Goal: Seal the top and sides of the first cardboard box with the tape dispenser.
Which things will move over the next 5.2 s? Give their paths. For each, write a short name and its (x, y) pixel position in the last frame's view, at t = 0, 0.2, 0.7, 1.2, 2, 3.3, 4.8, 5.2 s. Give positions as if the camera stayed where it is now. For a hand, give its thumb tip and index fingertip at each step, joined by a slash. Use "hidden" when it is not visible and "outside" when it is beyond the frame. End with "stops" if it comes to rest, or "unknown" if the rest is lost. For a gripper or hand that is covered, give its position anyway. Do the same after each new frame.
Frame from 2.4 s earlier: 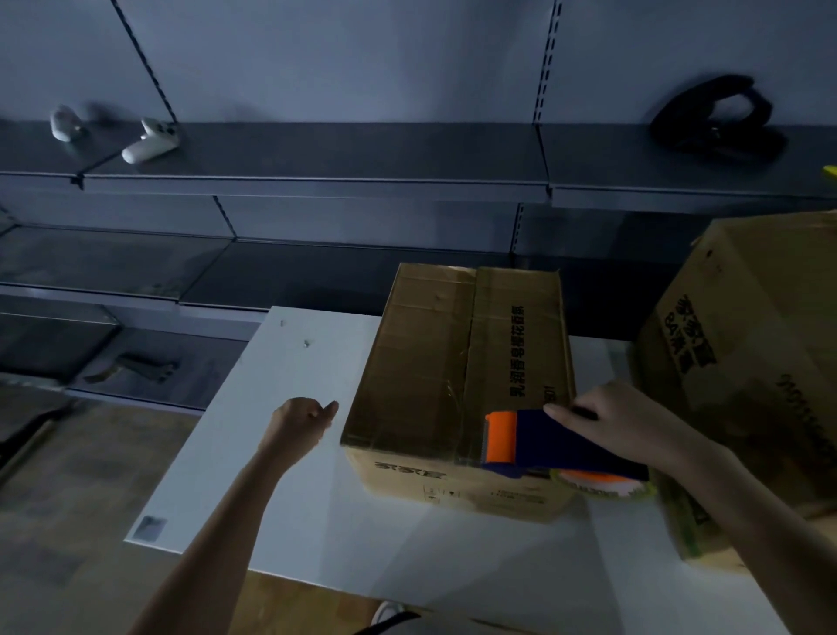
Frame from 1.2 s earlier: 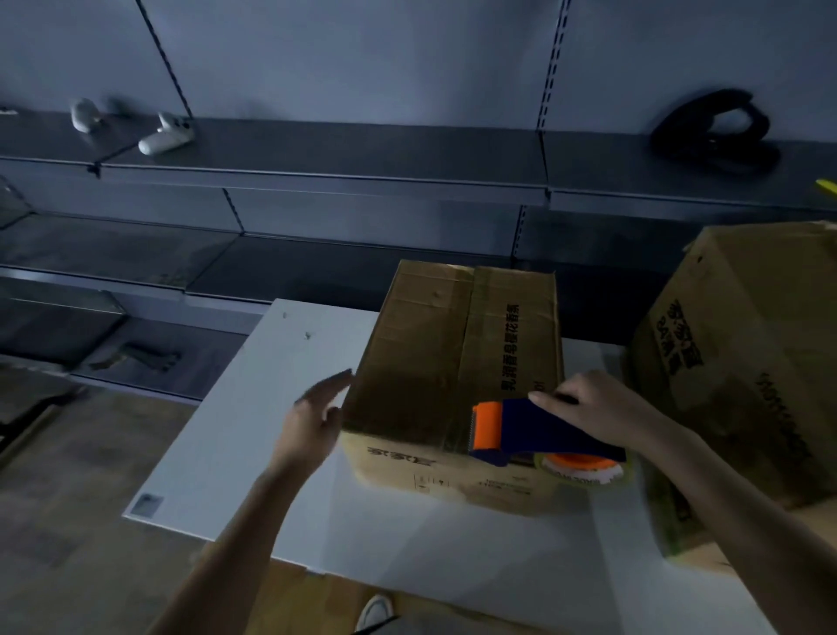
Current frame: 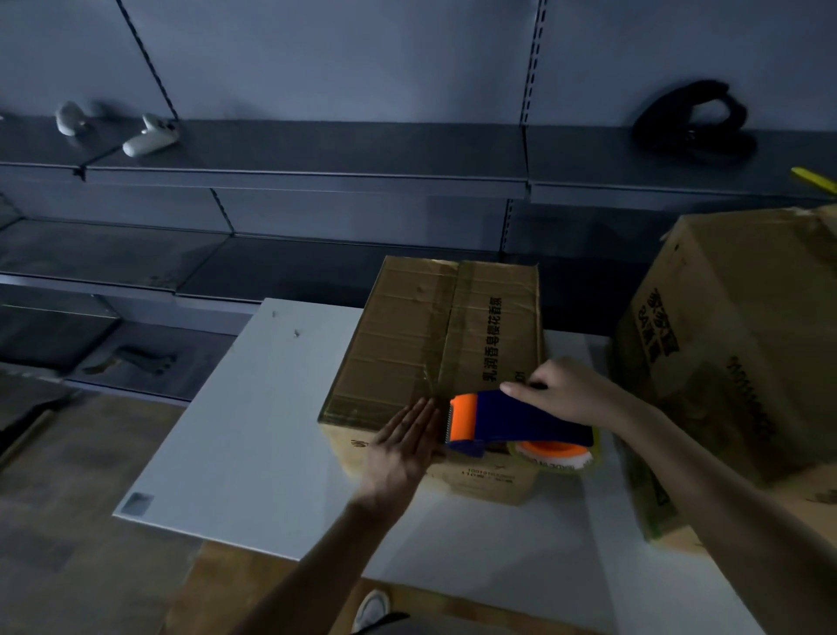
small cardboard box: (438, 367) (427, 365) (418, 364) (419, 367) (408, 362) (409, 366) (405, 362) (399, 365)
orange and blue tape dispenser: (521, 426) (486, 426) (501, 432) (530, 447) (480, 448) (519, 501) (545, 428) (506, 379)
left hand: (441, 450)/(437, 414) (415, 440)/(412, 401) (396, 435)/(395, 398) (407, 462)/(398, 394) (396, 433)/(397, 401) (401, 432)/(396, 402) (447, 499)/(427, 429) (452, 460)/(443, 404)
right hand: (498, 383)/(533, 410) (464, 382)/(498, 410) (471, 394)/(509, 421) (502, 413)/(534, 436) (454, 413)/(495, 438) (497, 455)/(551, 485) (554, 393)/(579, 447) (517, 350)/(538, 399)

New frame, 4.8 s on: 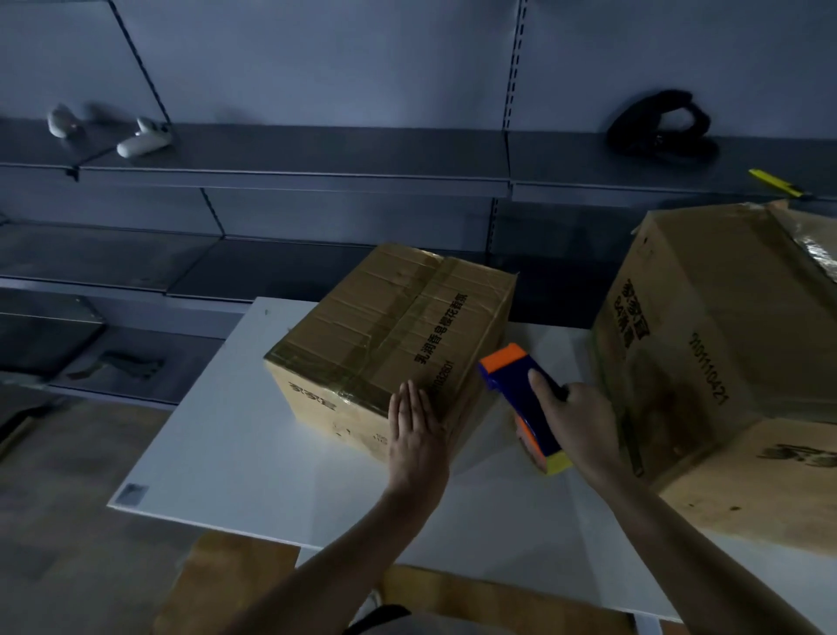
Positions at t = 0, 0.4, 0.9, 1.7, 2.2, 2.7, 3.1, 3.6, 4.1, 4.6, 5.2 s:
small cardboard box: (395, 348) (389, 351) (388, 352) (399, 346) (425, 347) stops
orange and blue tape dispenser: (526, 403) (488, 358) (391, 338) (442, 332) stops
left hand: (435, 477)/(416, 412) (440, 440)/(430, 385) (321, 396)/(326, 376) (292, 375)/(287, 365) (325, 420)/(326, 390) (365, 436)/(313, 389) (356, 449)/(329, 402) (391, 407)/(397, 371) (416, 404)/(428, 380) (418, 396)/(415, 373) (330, 398)/(315, 388)
right hand: (534, 371)/(557, 419) (498, 329)/(518, 375) (397, 340)/(420, 344) (458, 417)/(467, 390) (530, 424)/(527, 397) (489, 444)/(529, 401) (466, 418)/(505, 396) (482, 411)/(476, 373) (471, 441)/(431, 371) (458, 395)/(458, 355) (498, 395)/(549, 384)

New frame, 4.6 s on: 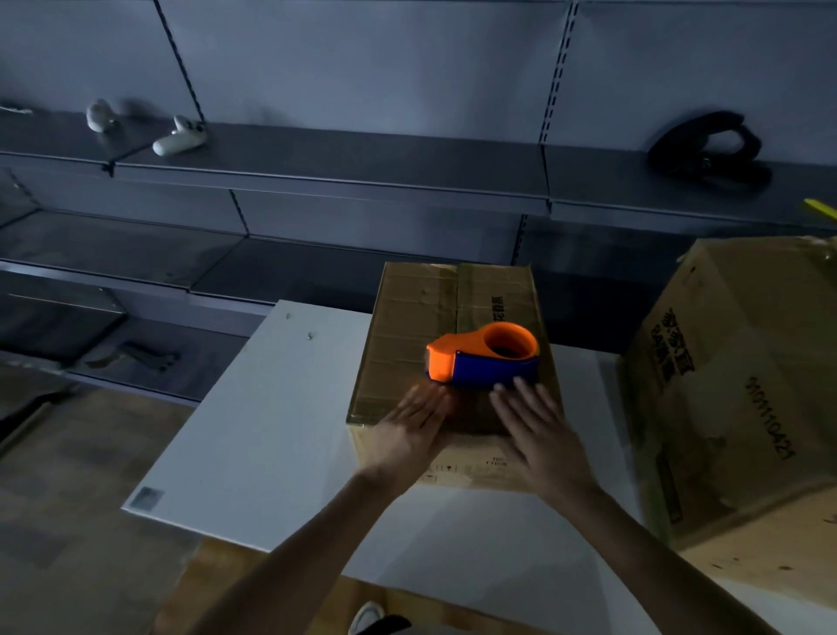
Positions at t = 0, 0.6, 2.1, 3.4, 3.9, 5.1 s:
small cardboard box: (455, 369) (456, 366) (430, 371) (421, 390) (411, 388) (423, 381)
orange and blue tape dispenser: (484, 355) (484, 355) (484, 355) (484, 355) (484, 355) (399, 290)
left hand: (450, 422)/(446, 396) (356, 416)/(341, 403) (336, 397)/(313, 368) (272, 412)/(302, 382) (529, 525)/(463, 430) (338, 428)/(351, 386)
right hand: (492, 423)/(492, 380) (532, 424)/(587, 417) (469, 458)/(476, 461) (376, 441)/(378, 419) (481, 384)/(478, 360) (361, 332)/(380, 289)

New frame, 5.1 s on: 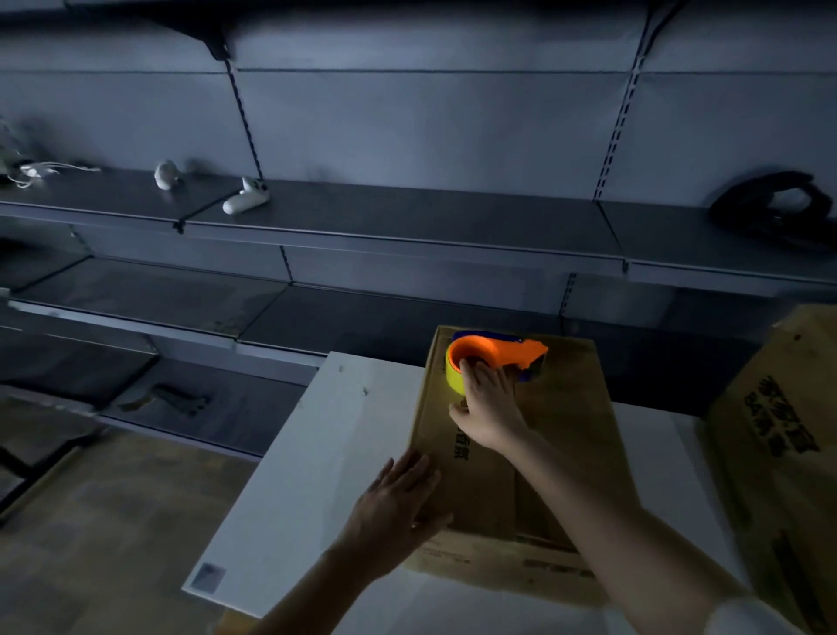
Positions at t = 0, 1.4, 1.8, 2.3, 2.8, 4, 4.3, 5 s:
orange and blue tape dispenser: (492, 359) (527, 430) (542, 429) (585, 474) (586, 512) (628, 557) (696, 581) (668, 557)
left hand: (449, 519)/(440, 460) (522, 465)/(525, 405) (496, 406)/(507, 388) (526, 388)/(533, 398) (525, 462)/(540, 471) (424, 434)/(423, 450) (364, 460)/(362, 479) (371, 490)/(368, 515)
right hand: (445, 400)/(461, 354) (522, 419)/(510, 428) (532, 449)/(531, 433) (591, 501)/(574, 472) (600, 534)/(574, 503) (647, 577)/(605, 536) (736, 606)/(667, 565) (674, 565)/(645, 542)

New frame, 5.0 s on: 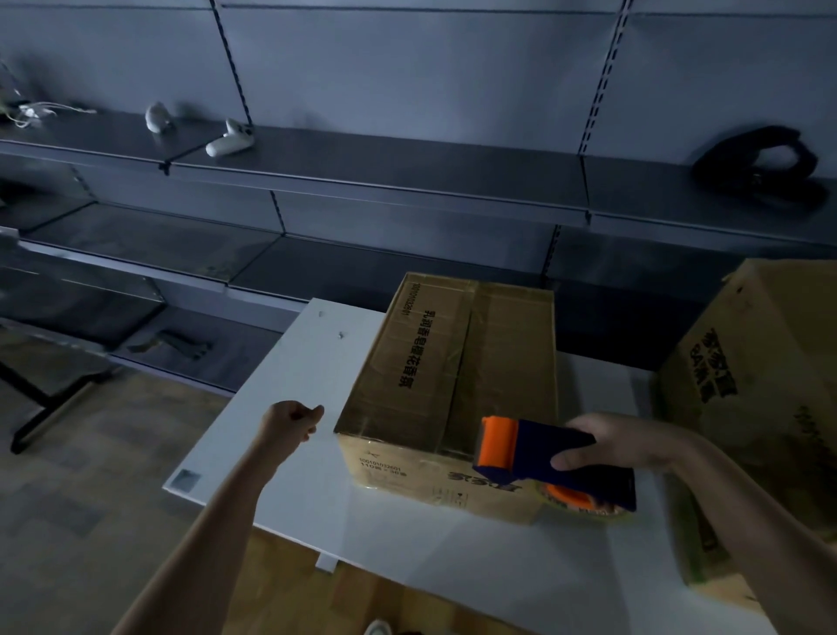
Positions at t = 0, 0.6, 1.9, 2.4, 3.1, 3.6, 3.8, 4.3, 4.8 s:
small cardboard box: (452, 390) (452, 390) (435, 382) (432, 380) (435, 383) (421, 380) stops
orange and blue tape dispenser: (555, 463) (554, 464) (498, 459) (558, 475) (574, 484) (531, 482) (590, 500) (587, 516) (584, 526)
left hand: (321, 409)/(314, 429) (330, 416)/(327, 434) (362, 426)/(355, 401) (355, 429)/(354, 397) (463, 469)/(460, 439) (425, 449)/(421, 424) (428, 450)/(419, 424) (481, 502)/(483, 444) (477, 502)/(492, 451)
right hand: (548, 463)/(545, 455) (550, 463)/(546, 460) (484, 442)/(496, 443) (546, 461)/(561, 475) (558, 470)/(564, 473) (517, 467)/(533, 477) (574, 486)/(587, 497) (560, 496)/(580, 512) (556, 491)/(577, 513)

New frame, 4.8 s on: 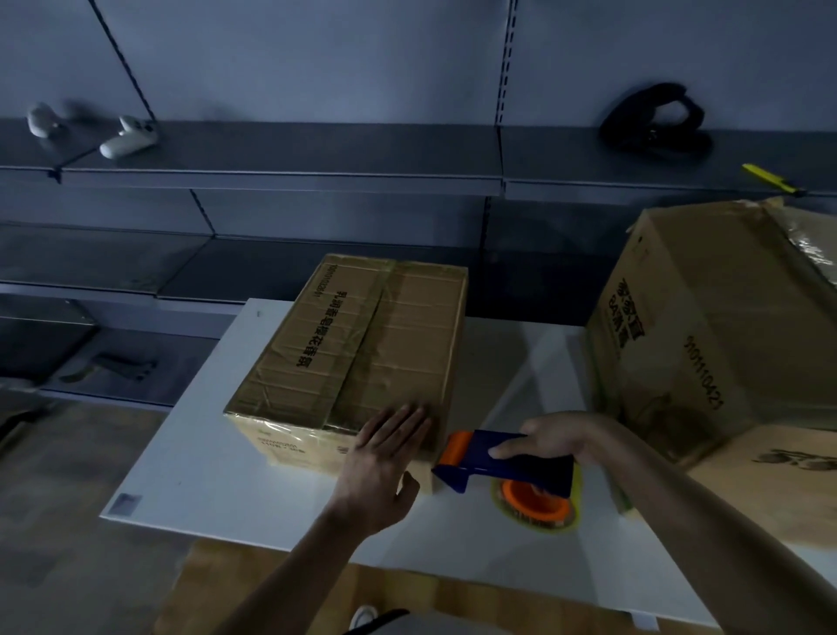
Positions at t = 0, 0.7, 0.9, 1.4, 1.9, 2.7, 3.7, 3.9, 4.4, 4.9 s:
orange and blue tape dispenser: (510, 474) (511, 484) (514, 471) (522, 488) (516, 469) (457, 336) (396, 327) stops
left hand: (415, 471)/(427, 420) (404, 464)/(426, 427) (405, 461)/(427, 425) (439, 430)/(418, 419) (419, 462)/(408, 410) (381, 432)/(380, 396) (405, 449)/(420, 436) (405, 448)/(420, 437) (359, 438)/(371, 420) (298, 417)/(309, 403)
right hand: (485, 447)/(507, 464) (490, 459)/(513, 474) (481, 440)/(515, 459) (500, 462)/(519, 487) (501, 435)/(513, 463) (453, 348)/(468, 353) (411, 451)/(410, 405) (408, 442)/(413, 403) (384, 443)/(389, 410) (388, 432)/(382, 405)

